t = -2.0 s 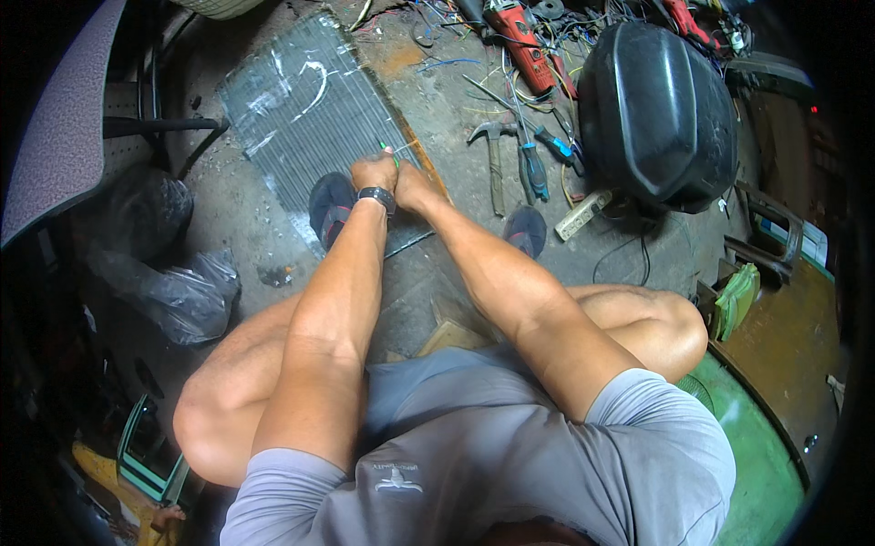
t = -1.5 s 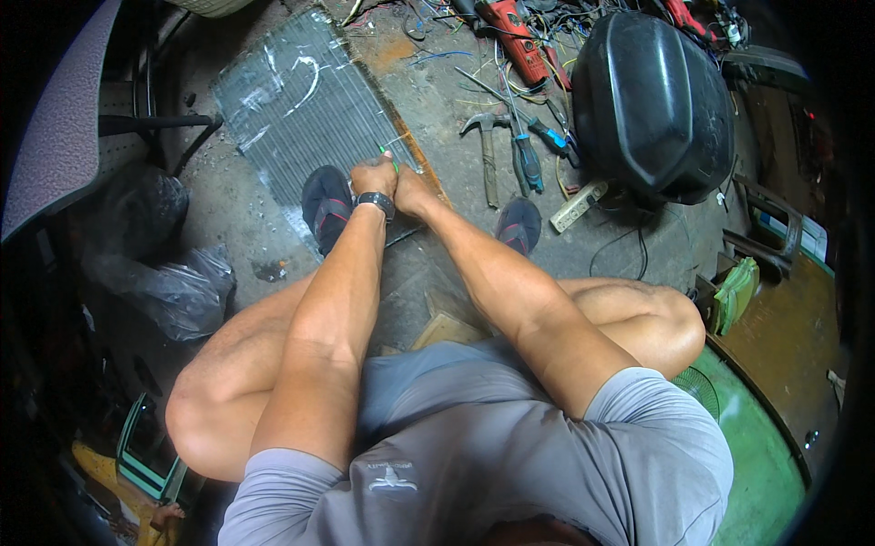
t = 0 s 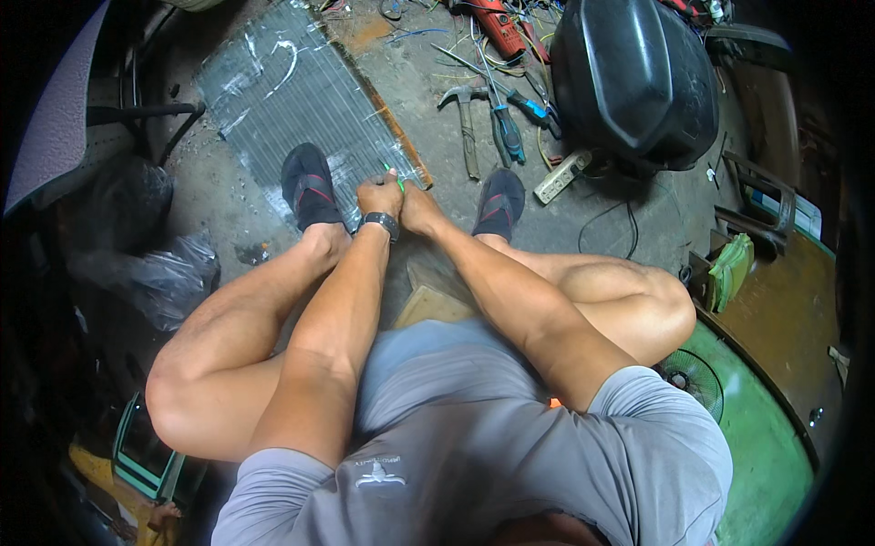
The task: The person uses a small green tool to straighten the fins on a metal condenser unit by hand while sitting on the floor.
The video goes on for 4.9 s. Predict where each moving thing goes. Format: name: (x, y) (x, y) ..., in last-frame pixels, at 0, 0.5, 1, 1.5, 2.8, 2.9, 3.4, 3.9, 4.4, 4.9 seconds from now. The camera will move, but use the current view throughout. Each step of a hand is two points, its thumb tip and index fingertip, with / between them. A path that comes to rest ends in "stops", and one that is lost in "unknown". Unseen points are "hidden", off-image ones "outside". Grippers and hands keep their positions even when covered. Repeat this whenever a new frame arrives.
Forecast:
small green utility knife: (395, 177) (401, 192) (403, 203) (419, 216) (283, 32) (280, 23) (279, 22) (277, 21) (283, 27) (282, 32)
left hand: (392, 171)/(388, 182) (397, 184)/(392, 193) (402, 194)/(399, 203) (416, 208)/(406, 220) (281, 25)/(280, 34) (281, 18)/(281, 26) (278, 16)/(280, 25) (278, 15)/(279, 26) (284, 20)/(284, 33) (282, 25)/(282, 38)
right hand: (393, 202)/(403, 194) (403, 210)/(407, 202) (408, 219)/(413, 214) (421, 230)/(425, 226) (273, 40)/(292, 42) (270, 32)/(290, 32) (277, 42)/(291, 32) (275, 46)/(282, 41) (281, 48)/(291, 44) (278, 48)/(291, 46)

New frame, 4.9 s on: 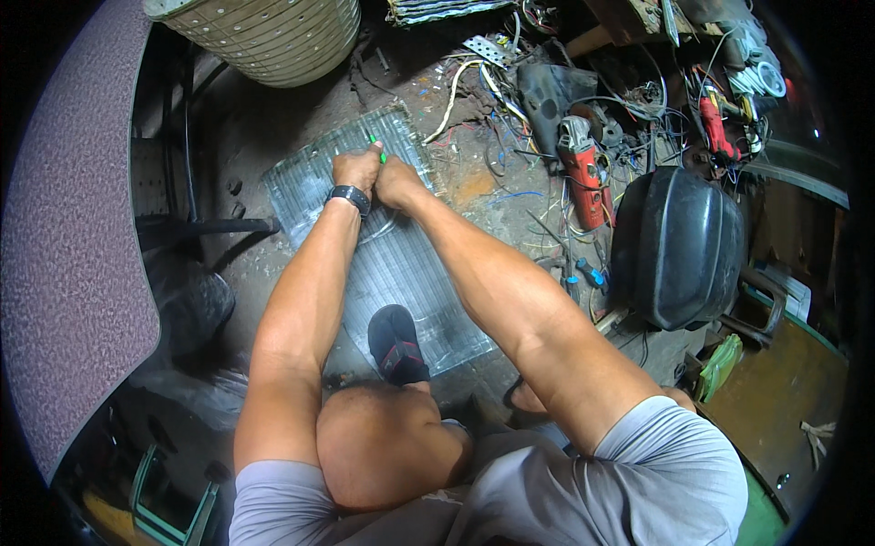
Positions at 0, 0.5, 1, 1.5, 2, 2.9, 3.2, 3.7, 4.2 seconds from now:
small green utility knife: (380, 152) (391, 158) (395, 172) (399, 181) (406, 199) (415, 227) (419, 237) stops
left hand: (379, 142)/(376, 156) (392, 150)/(390, 165) (394, 165)/(391, 178) (400, 176)/(397, 188) (406, 190)/(404, 204) (416, 220)/(412, 232) (419, 229)/(416, 240) stops
right hand: (378, 177)/(389, 171) (391, 182)/(401, 175) (392, 197)/(405, 191) (396, 205)/(408, 201) (403, 219)/(413, 215) (415, 242)/(424, 243) (420, 251)/(428, 253) (419, 257)/(428, 254) (422, 265)/(426, 252)

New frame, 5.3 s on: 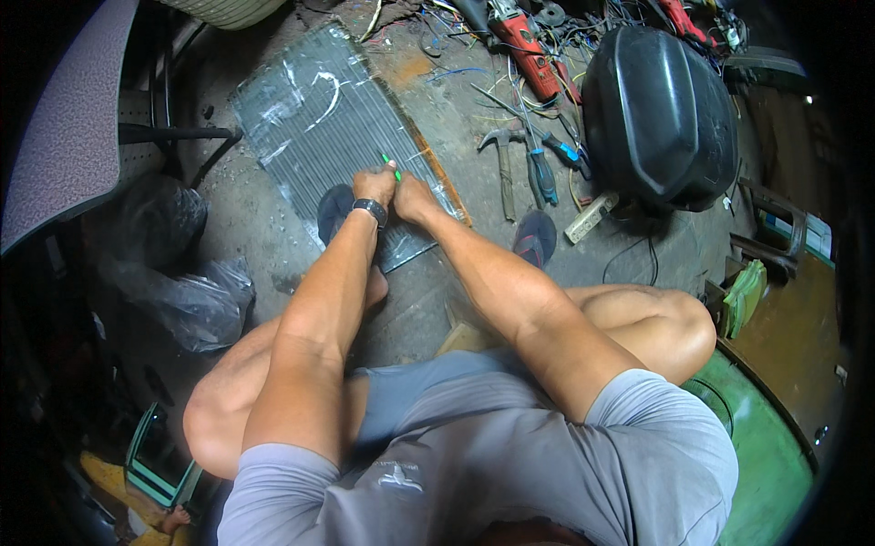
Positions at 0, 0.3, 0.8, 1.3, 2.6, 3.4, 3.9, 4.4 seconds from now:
small green utility knife: (394, 169) (399, 177) (405, 193) (427, 213) (450, 252) (453, 225) (458, 189) (441, 177)
left hand: (392, 163)/(390, 175) (396, 168)/(396, 182) (401, 186)/(396, 196) (428, 204)/(424, 217) (452, 245)/(443, 255) (444, 223)/(421, 215) (275, 395)/(282, 376) (294, 417)/(300, 402)
right hand: (397, 187)/(404, 184) (402, 194)/(409, 191) (409, 211)/(416, 208) (431, 230)/(435, 226) (451, 267)/(455, 261) (450, 242)/(456, 233) (456, 201)/(458, 198) (442, 191)/(445, 183)

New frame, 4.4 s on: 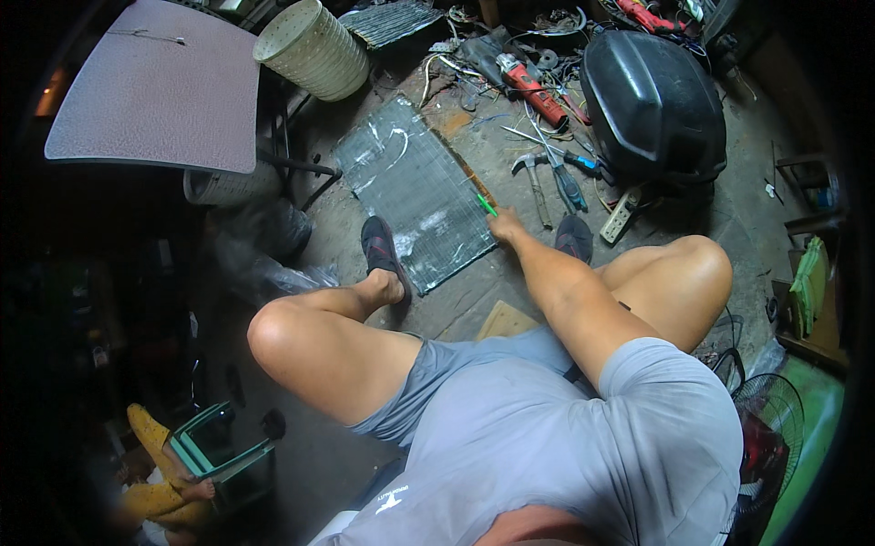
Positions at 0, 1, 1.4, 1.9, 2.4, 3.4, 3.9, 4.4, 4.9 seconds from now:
small green utility knife: (488, 206) (525, 202) (514, 178) (420, 123) (403, 114) (406, 112) (407, 118) (409, 121) (417, 128)
flat finned metal condenser: (413, 191) (440, 188) (440, 190) (430, 188) stops
left hand: (338, 375)/(349, 371) (349, 317)/(357, 320) (355, 293)/(361, 300) (382, 154)/(386, 158) (401, 113)/(401, 118) (407, 109)/(406, 118) (409, 114)/(406, 126) (409, 116)/(411, 126) (418, 124)/(419, 135)
right hand: (488, 216)/(493, 212) (526, 212)/(532, 211) (514, 186)/(522, 184) (417, 132)/(430, 133) (402, 121)/(414, 122) (408, 126)/(416, 128) (407, 130)/(413, 131) (406, 130)/(418, 136) (416, 136)/(428, 139)

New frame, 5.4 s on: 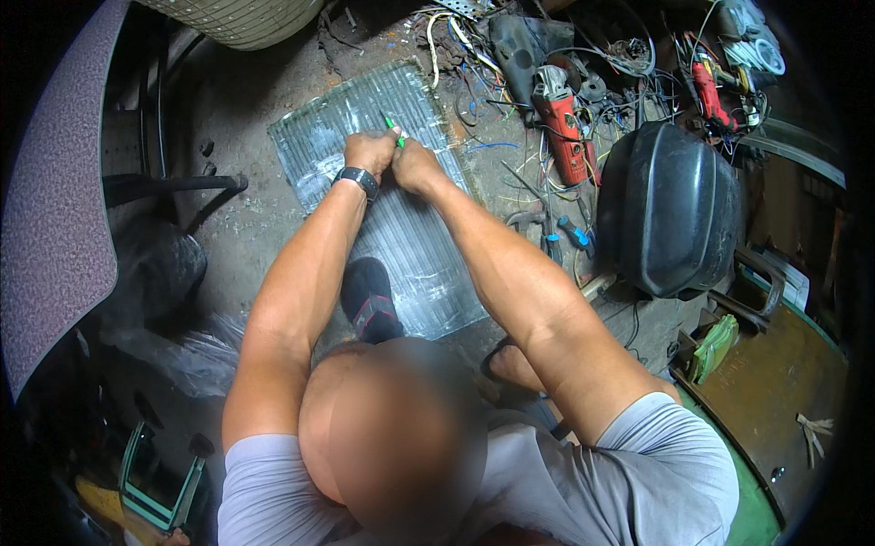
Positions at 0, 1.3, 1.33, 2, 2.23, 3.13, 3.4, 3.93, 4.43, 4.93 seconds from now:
small green utility knife: (396, 134) (411, 164) (409, 165) (421, 189) (420, 194) (427, 189) (420, 189) (433, 197) (433, 213) (445, 230)
left hand: (400, 128)/(396, 140) (414, 158)/(410, 170) (413, 160)/(409, 171) (421, 184)/(416, 196) (424, 189)/(419, 200) (427, 186)/(423, 194) (424, 188)/(423, 191) (432, 200)/(428, 201) (438, 218)/(432, 220) (448, 236)/(440, 237)
right hand: (396, 150)/(406, 153) (409, 179)/(418, 182) (409, 180)/(418, 183) (420, 203)/(428, 205) (423, 210)/(430, 212) (425, 218)/(433, 206) (421, 224)/(432, 207) (425, 236)/(438, 219) (428, 250)/(439, 231) (435, 264)/(442, 248)

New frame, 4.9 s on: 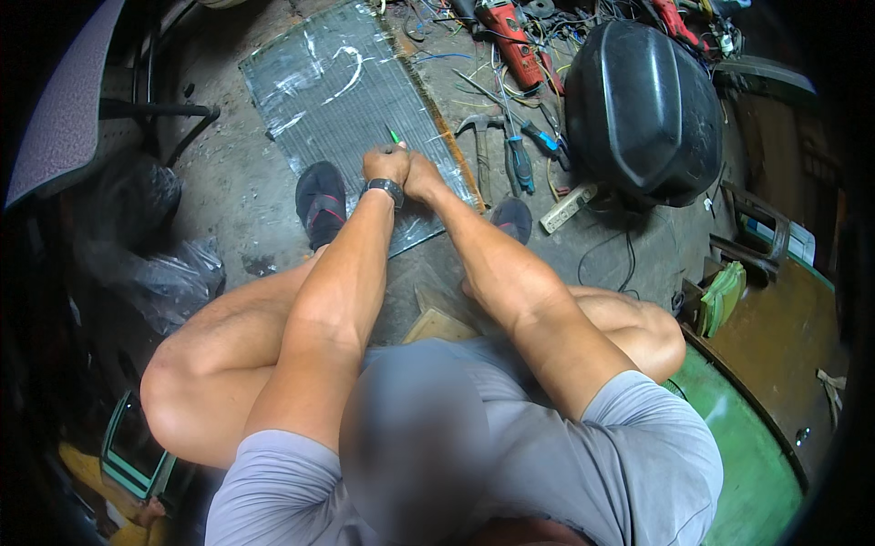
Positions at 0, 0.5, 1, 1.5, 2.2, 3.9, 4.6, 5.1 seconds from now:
small green utility knife: (399, 142) (411, 161) (412, 179) (428, 204) (436, 222) (436, 169) (333, 52) (322, 32)
left hand: (401, 144)/(396, 150) (410, 162)/(403, 168) (419, 182)/(412, 185) (429, 204)/(422, 208) (437, 219)/(429, 221) (440, 177)/(417, 177) (336, 48)/(331, 53) (324, 27)/(320, 33)
right hand: (392, 177)/(400, 163) (404, 193)/(410, 179) (413, 215)/(420, 200) (420, 235)/(431, 222) (438, 243)/(442, 235) (432, 184)/(440, 183) (332, 63)/(346, 67) (320, 46)/(334, 47)

